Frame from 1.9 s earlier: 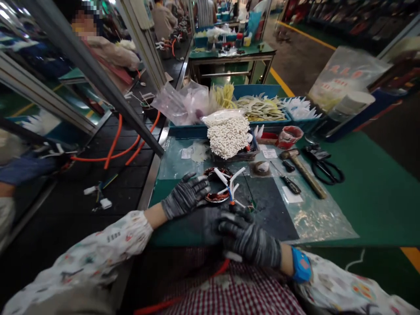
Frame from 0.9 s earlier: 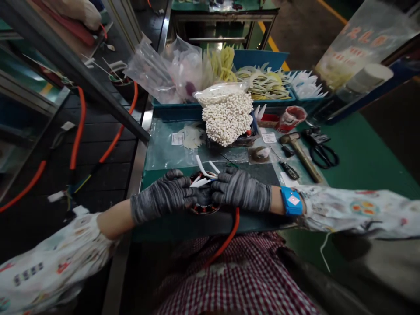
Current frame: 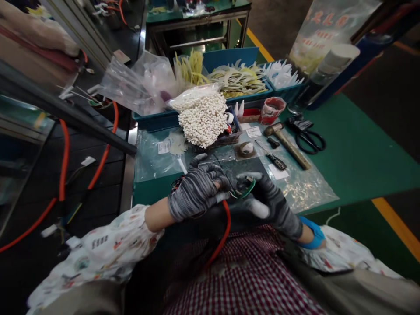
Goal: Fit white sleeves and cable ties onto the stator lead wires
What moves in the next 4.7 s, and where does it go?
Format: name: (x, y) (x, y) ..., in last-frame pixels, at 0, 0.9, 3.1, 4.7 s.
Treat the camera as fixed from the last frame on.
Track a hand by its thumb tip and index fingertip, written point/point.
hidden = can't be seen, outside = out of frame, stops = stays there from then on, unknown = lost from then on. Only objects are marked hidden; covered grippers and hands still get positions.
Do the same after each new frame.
stator with orange cable and white sleeves: (197, 194) (193, 194) (190, 197) (201, 209)
curved green circuit board: (245, 190) (234, 170) (184, 207) (204, 226)
left hand: (227, 192)/(227, 189) (214, 201)/(218, 187) unknown
right hand: (243, 197)/(244, 177) (236, 169)/(231, 171) (190, 213)/(183, 208) (220, 213)/(215, 193)

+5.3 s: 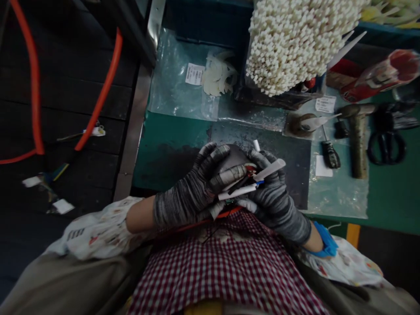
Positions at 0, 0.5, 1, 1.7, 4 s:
stator with orange cable and white sleeves: (233, 178) (231, 177) (243, 170) (231, 168) (218, 149)
curved green circuit board: hidden hidden (233, 192) (216, 181) (224, 161)
left hand: (226, 204)/(251, 171) (237, 210)/(229, 167) (243, 195)/(255, 159) (229, 183)/(238, 145) (219, 167)/(218, 164)
right hand: (236, 195)/(230, 180) (232, 193)/(231, 176) (256, 187)/(246, 182) (237, 176)/(237, 146) unknown

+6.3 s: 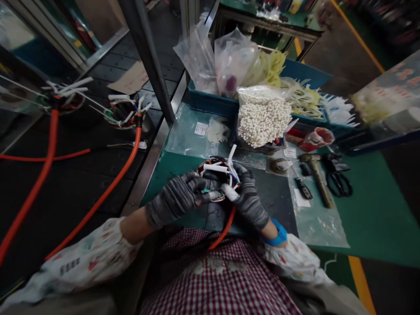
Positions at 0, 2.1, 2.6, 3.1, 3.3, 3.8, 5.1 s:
stator with orange cable and white sleeves: (216, 178) (215, 179) (214, 181) (215, 181) (213, 180) (213, 182) (204, 180)
curved green circuit board: (207, 189) (225, 183) (225, 185) (225, 185) (223, 185) hidden (215, 188)
white cable tie: hidden hidden (227, 198) (227, 211) (219, 180) (221, 201) (216, 208)
left hand: (204, 191)/(216, 193) (211, 192)/(210, 193) (213, 200)/(213, 192) (215, 203)/(213, 192) (215, 202)/(213, 191) (216, 203)/(214, 191) (206, 204)/(202, 194)

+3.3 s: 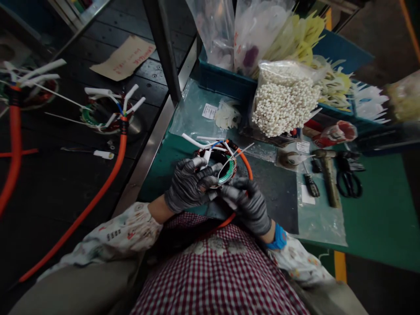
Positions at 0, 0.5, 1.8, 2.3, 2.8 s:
stator with orange cable and white sleeves: (217, 169) (217, 170) (208, 167) (215, 167) (220, 185)
curved green circuit board: (228, 174) hidden (219, 177) (224, 176) (232, 191)
white cable tie: (243, 150) (246, 150) hidden hidden (254, 199)
white cable tie: (224, 169) (224, 191) (218, 197) (220, 188) (230, 223)
small glue bottle with white nozzle: (293, 157) (293, 157) hidden hidden (227, 208)
left hand: (218, 191)/(216, 180) (219, 192)/(218, 180) (208, 192)/(205, 182) (213, 155)/(214, 141) (210, 188)/(220, 167)
right hand: (224, 196)/(224, 184) (222, 177)/(216, 174) (283, 159)/(283, 159) (299, 160)/(302, 161) (227, 216)/(225, 201)

